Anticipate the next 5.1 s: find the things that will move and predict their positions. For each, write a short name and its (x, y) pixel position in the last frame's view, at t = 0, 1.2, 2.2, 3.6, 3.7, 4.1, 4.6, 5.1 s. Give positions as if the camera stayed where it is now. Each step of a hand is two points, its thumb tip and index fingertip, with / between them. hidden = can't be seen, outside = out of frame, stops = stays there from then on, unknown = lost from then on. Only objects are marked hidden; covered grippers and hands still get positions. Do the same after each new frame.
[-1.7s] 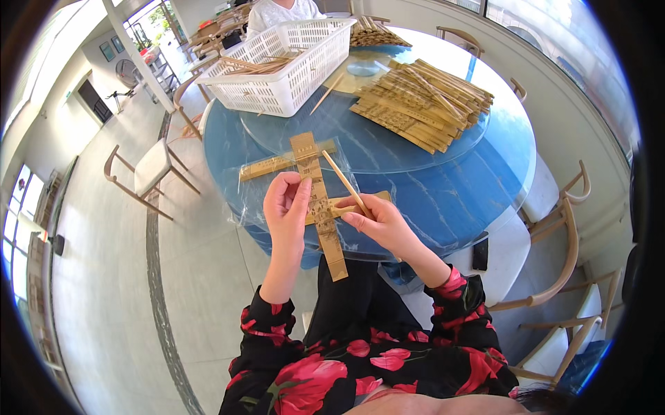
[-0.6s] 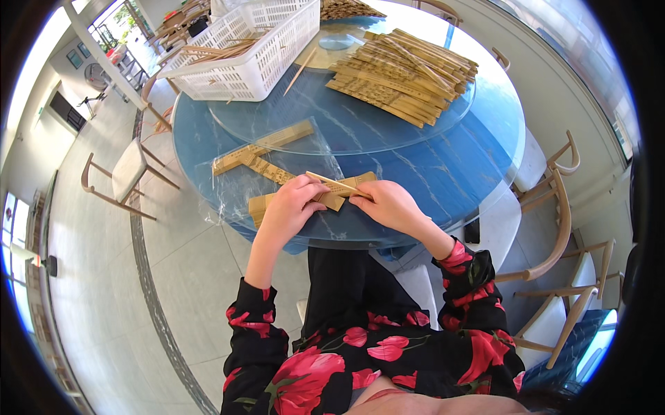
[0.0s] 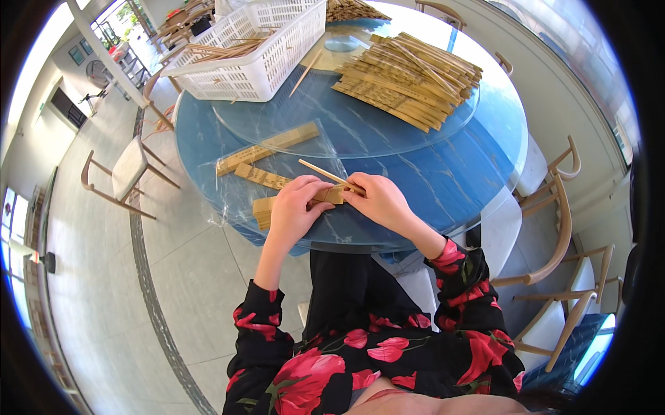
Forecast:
brown paper chopstick sleeve: (287, 185) (285, 186) (279, 200) (278, 214) (279, 215) (280, 215) (283, 218) (285, 219)
wooden chopstick: (351, 186) (357, 188) (342, 188) (343, 192) (344, 191) (345, 191) (365, 194) (412, 210)
left hand: (327, 206)/(326, 188) (325, 201)/(324, 184) (316, 200)/(316, 194) (327, 211)/(328, 199) (329, 212)/(329, 198) (333, 217)/(330, 202) (335, 215)/(331, 200) (339, 215)/(333, 200)
right hand: (345, 193)/(351, 192) (344, 189)/(349, 187) (336, 198)/(331, 202) (336, 207)/(340, 211) (337, 206)/(342, 209) (336, 206)/(342, 206) (364, 198)/(362, 203) (397, 212)/(394, 211)

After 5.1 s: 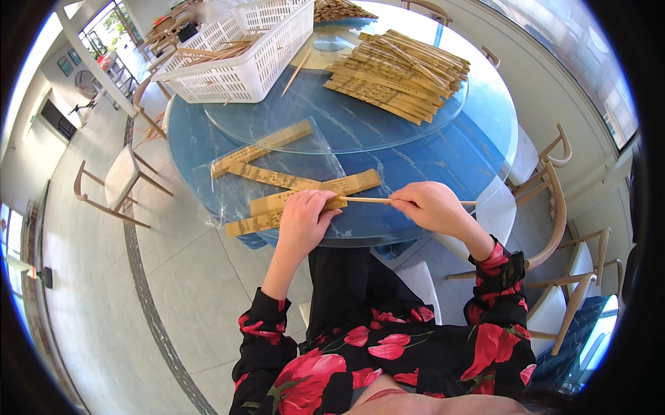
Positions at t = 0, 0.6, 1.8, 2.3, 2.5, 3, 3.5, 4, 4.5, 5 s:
brown paper chopstick sleeve: (283, 218) (274, 221) (294, 214) (296, 203) (292, 201) (286, 202) (297, 208) (299, 217) stops
wooden chopstick: (409, 201) (388, 191) hidden hidden hidden hidden hidden hidden hidden hidden
left hand: (337, 210)/(330, 196) (324, 206)/(323, 199) (344, 206)/(345, 203) (348, 208)/(352, 203) (344, 214)/(353, 207) (341, 199)/(344, 195) (353, 210)/(356, 203) (356, 222)/(361, 209) stops
right hand: (394, 204)/(391, 203) (363, 200)/(363, 197) (365, 213)/(367, 213) (362, 213)/(358, 217) (358, 217)/(354, 219) (356, 165)/(351, 159) (249, 47)/(247, 45) (258, 76)/(257, 78) (263, 74)/(262, 75) (267, 66)/(266, 67)

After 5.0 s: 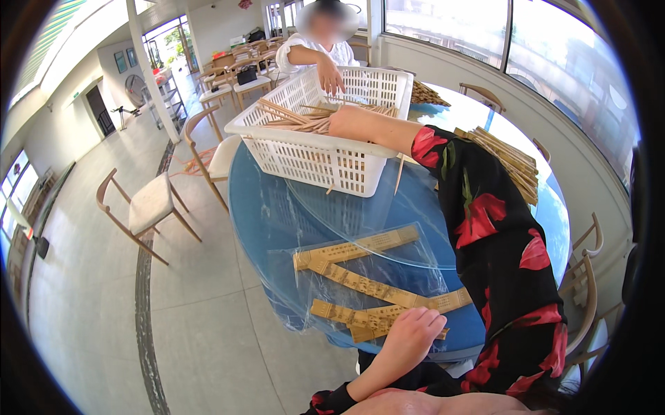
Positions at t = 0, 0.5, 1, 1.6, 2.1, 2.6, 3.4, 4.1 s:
wooden chopstick: hidden (317, 116) (335, 93) (451, 275) (452, 293) (453, 294) (504, 309) (493, 308)
left hand: (433, 331)/(442, 321) (429, 329)/(438, 320) (425, 330)/(435, 321) (424, 299)/(425, 297) (439, 309)/(439, 302) (432, 320)/(436, 305) (430, 320)/(435, 299) (432, 329)/(438, 308)
right hand: (355, 144)/(351, 144) (340, 123)/(339, 123) (324, 81)/(324, 91) (436, 290)/(441, 284) (448, 305)/(451, 308) (450, 303)/(452, 304) (491, 314)/(488, 312) (472, 315)/(466, 313)

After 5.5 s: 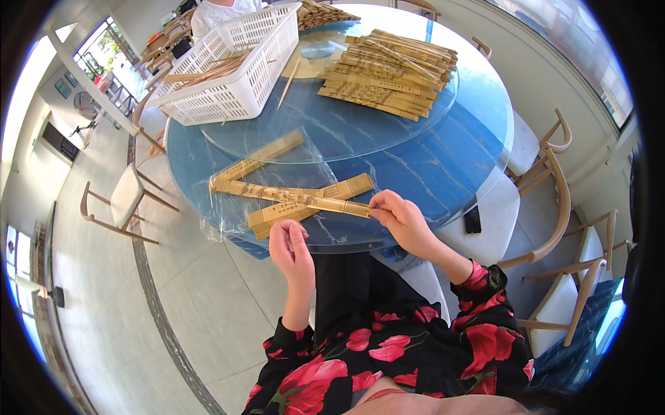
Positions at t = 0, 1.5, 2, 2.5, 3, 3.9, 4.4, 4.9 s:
brown paper chopstick sleeve: (312, 201) (307, 222) (308, 221) (345, 117) (373, 82) hidden hidden hidden
left hand: (304, 227)/(303, 215) (292, 215)/(302, 195) (299, 214)/(309, 198) (319, 210)/(327, 196) (325, 214)/(332, 201) (238, 68)/(238, 69) (229, 72)/(230, 70) (200, 57)/(204, 54)
right hand: (370, 215)/(372, 208) (359, 234)/(342, 224) (356, 231)/(348, 230) (411, 125)/(404, 128) (423, 83)/(427, 78) (351, 140)/(344, 132) (351, 149)/(344, 145) (348, 152)/(341, 148)

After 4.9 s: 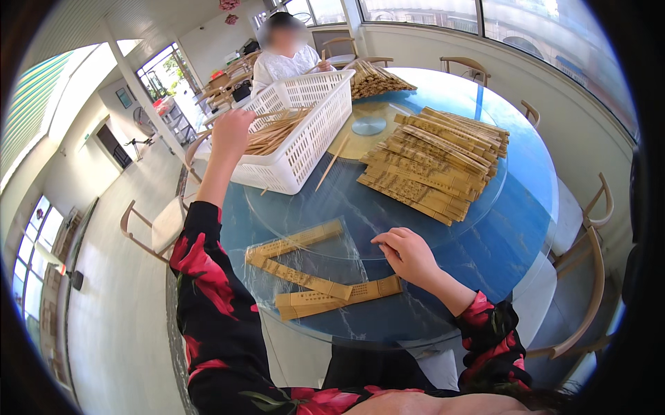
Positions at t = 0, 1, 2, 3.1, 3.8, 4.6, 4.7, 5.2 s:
brown paper chopstick sleeve: (299, 277) (296, 275) (319, 285) (319, 288) stops
wooden chopstick: (247, 117) (379, 253) (377, 265) (377, 267) (379, 273) (379, 268) (380, 267) (429, 259)
left hand: (248, 124)/(252, 122) (339, 298)/(334, 278) (364, 288)/(361, 268) (369, 292)/(363, 275) (368, 290)/(362, 275) (364, 288)/(362, 275) (364, 288)/(362, 275) (360, 285)/(355, 273)
right hand: (382, 248)/(376, 242) (369, 256)/(368, 249) (376, 276)/(374, 280) (372, 283)/(374, 271) (370, 284)/(373, 276) (374, 275)/(377, 272) (376, 272)/(379, 270) (415, 262)/(412, 262)

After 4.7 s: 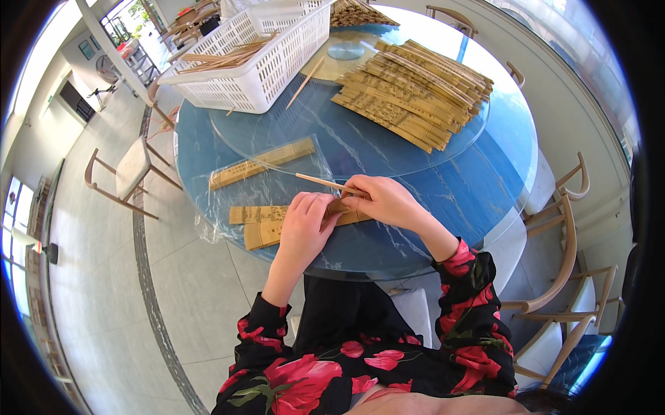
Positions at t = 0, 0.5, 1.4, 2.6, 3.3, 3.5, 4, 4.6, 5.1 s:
brown paper chopstick sleeve: (285, 214) (282, 214) (292, 207) (285, 180) (255, 181) (292, 182) (279, 206) (280, 214) (283, 217)
wooden chopstick: (352, 191) (405, 187) (391, 196) (344, 202) (337, 241) (344, 237) (342, 253) (344, 255) hidden
left hand: (335, 214)/(333, 199) (331, 211)/(326, 196) (318, 202)/(319, 200) (283, 191)/(299, 177) (273, 199)/(289, 204) (317, 218)/(323, 235) (269, 201)/(290, 191) (263, 205)/(285, 184) (274, 218)/(300, 191)
right hand: (349, 197)/(351, 195) (390, 187)/(386, 188) (368, 200)/(356, 194) (345, 203)/(332, 194) (363, 266)/(358, 270) (357, 258)/(354, 264) (350, 261)/(339, 264) (348, 260)/(336, 260) (354, 245)/(341, 250)

